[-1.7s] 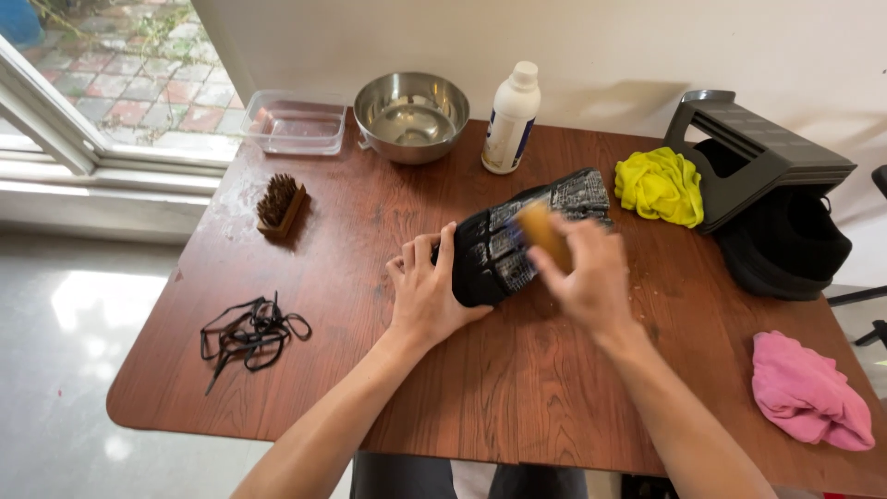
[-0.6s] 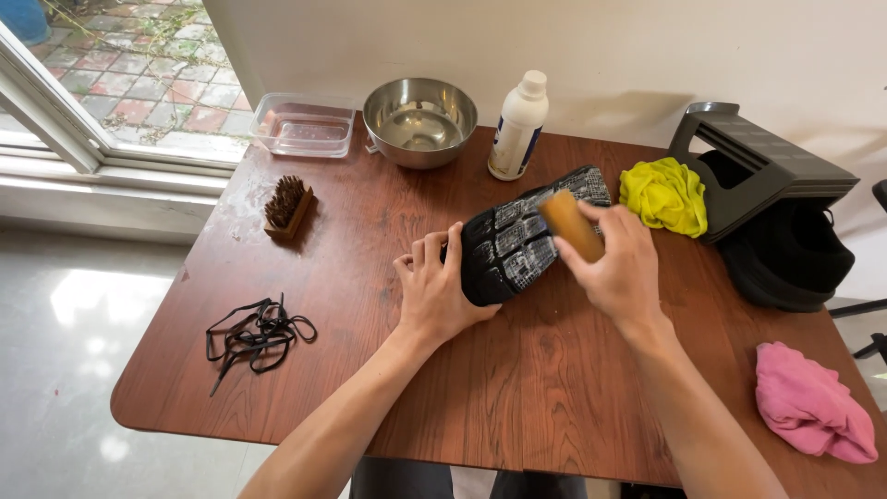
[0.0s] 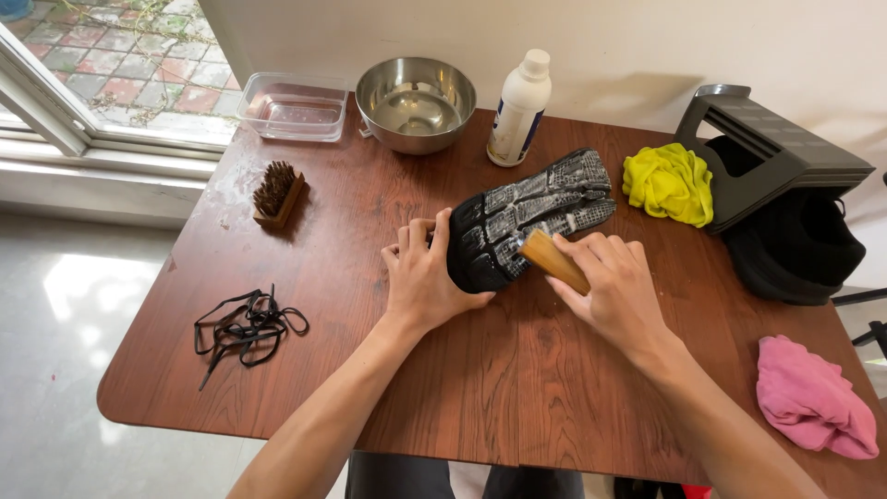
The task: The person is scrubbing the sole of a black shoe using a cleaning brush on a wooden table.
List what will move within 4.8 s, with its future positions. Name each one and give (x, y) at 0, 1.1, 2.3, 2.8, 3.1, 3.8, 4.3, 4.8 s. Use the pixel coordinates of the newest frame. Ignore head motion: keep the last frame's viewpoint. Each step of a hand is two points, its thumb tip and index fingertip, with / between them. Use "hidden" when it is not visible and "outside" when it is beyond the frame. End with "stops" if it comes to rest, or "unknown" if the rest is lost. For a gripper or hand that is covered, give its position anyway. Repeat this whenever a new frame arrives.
wooden brush with blue bristles: (553, 261) (566, 227) (502, 239) (494, 258) (512, 248) (488, 236) (504, 214) (530, 192)
right hand: (551, 281)/(555, 243) (551, 240)/(573, 212) (495, 256)/(502, 215) (502, 287)/(492, 247) (510, 273)/(503, 235) (491, 261)/(487, 231) (495, 237)/(500, 212) (522, 213)/(528, 175)

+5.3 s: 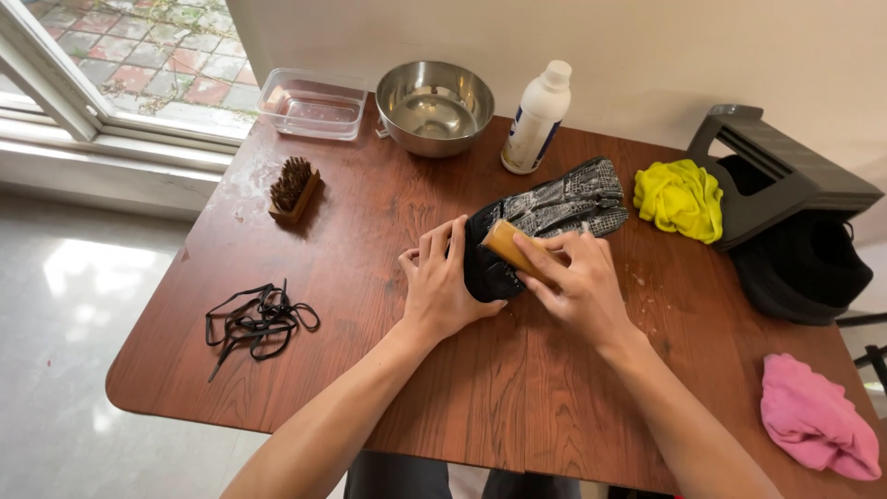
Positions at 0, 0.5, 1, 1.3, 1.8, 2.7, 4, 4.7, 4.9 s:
wooden brush with blue bristles: (518, 251) (557, 259) (562, 270) (615, 242) (575, 249) (589, 239) (557, 241) (584, 276) (563, 263)
right hand: (519, 279)/(516, 240) (549, 283)/(555, 248) (544, 290)/(555, 255) (603, 257)/(624, 220) (565, 264)/(572, 227) (578, 254)/(591, 219) (552, 262)/(554, 225) (579, 294)/(581, 256) (556, 285)/(556, 250)

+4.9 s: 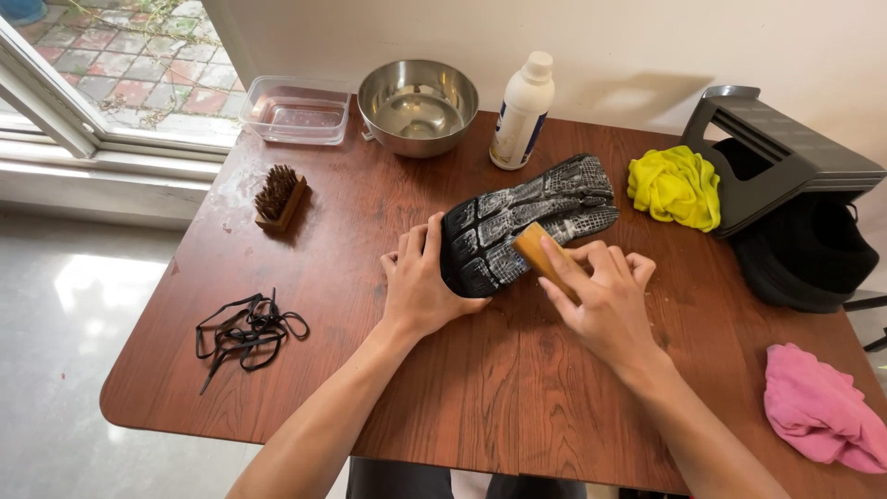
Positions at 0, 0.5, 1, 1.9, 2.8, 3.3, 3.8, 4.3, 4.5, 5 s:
wooden brush with blue bristles: (549, 259) (559, 238) (525, 272) (598, 220) (593, 217) (612, 228) (594, 228) (597, 233) (632, 219) (636, 233)
right hand: (543, 281)/(541, 246) (555, 256)/(558, 220) (523, 301)/(524, 275) (595, 238)/(599, 202) (587, 232)/(597, 196) (604, 238)/(623, 202) (583, 238)/(597, 203) (590, 246)/(598, 215) (626, 233)/(639, 199) (627, 242)/(645, 209)

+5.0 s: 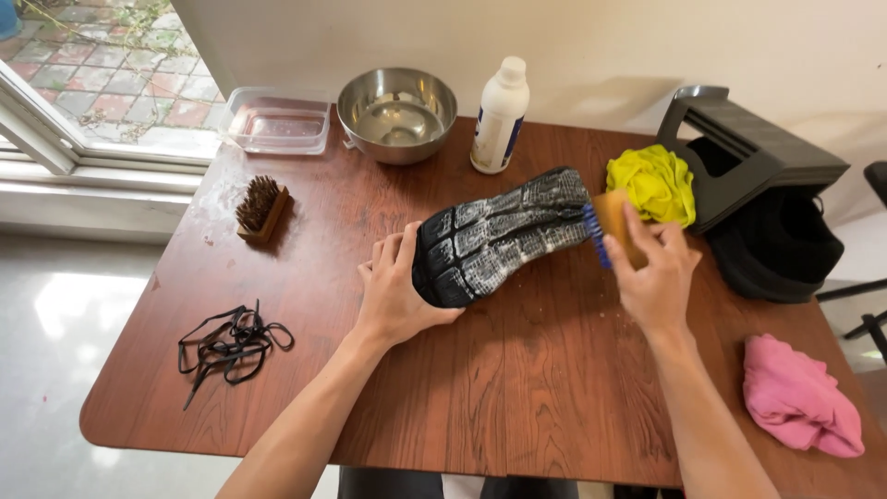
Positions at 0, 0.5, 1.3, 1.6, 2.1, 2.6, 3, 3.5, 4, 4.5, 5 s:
black shoe: (498, 236) (517, 243) (517, 242) (523, 239) (524, 237) (518, 236) stops
wooden brush with blue bristles: (613, 230) (575, 231) (615, 206) (510, 247) (482, 264) (513, 282) (576, 255) (518, 283) (548, 256) (566, 241) (533, 254)
left hand: (458, 312)/(419, 220) (475, 314)/(442, 227) stops
right hand: (605, 239)/(621, 206) (564, 243)/(577, 210) (608, 212)/(624, 180) (503, 262)/(507, 230) (483, 293)/(477, 253) (506, 303)/(504, 270) (564, 271)/(576, 236) (504, 304)/(513, 275) (539, 273)/(541, 237) (557, 255)/(566, 219) (526, 276)/(527, 237)

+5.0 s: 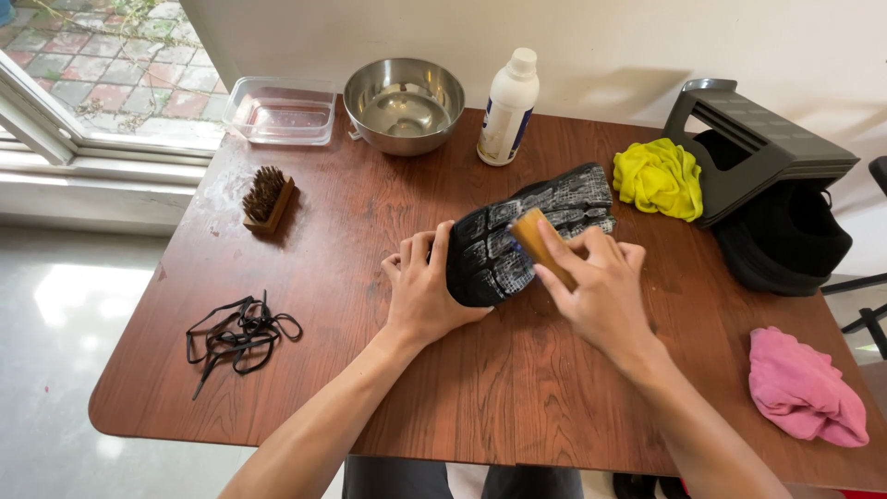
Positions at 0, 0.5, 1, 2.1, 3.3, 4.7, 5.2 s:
wooden brush with blue bristles: (543, 248) (548, 243) (556, 253) (645, 216) (590, 244) (602, 260) (590, 242)
left hand: (479, 317)/(448, 220) (478, 312)/(445, 218) (480, 309)/(438, 217) stops
right hand: (535, 271)/(537, 231) (542, 264)/(543, 225) (547, 271)/(550, 235) (639, 224)/(665, 191) (580, 259)/(593, 226) (596, 278)/(600, 244) (583, 255)/(584, 227)

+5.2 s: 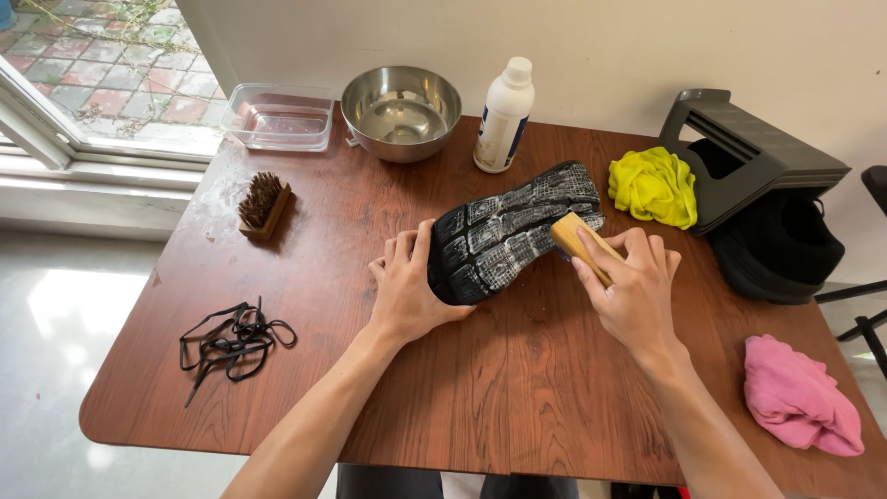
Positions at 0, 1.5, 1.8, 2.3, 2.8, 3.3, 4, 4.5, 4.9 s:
wooden brush with blue bristles: (585, 249) (578, 235) (602, 228) (604, 218) (597, 224) (534, 248) (540, 224) (556, 216) (569, 216)
right hand: (578, 263)/(579, 235) (567, 249)/(572, 217) (591, 245)/(605, 207) (599, 226)/(614, 194) (592, 237)/(607, 205) (573, 261)/(544, 249) (558, 225)/(552, 217) (564, 255)/(567, 205) (577, 254)/(593, 209)

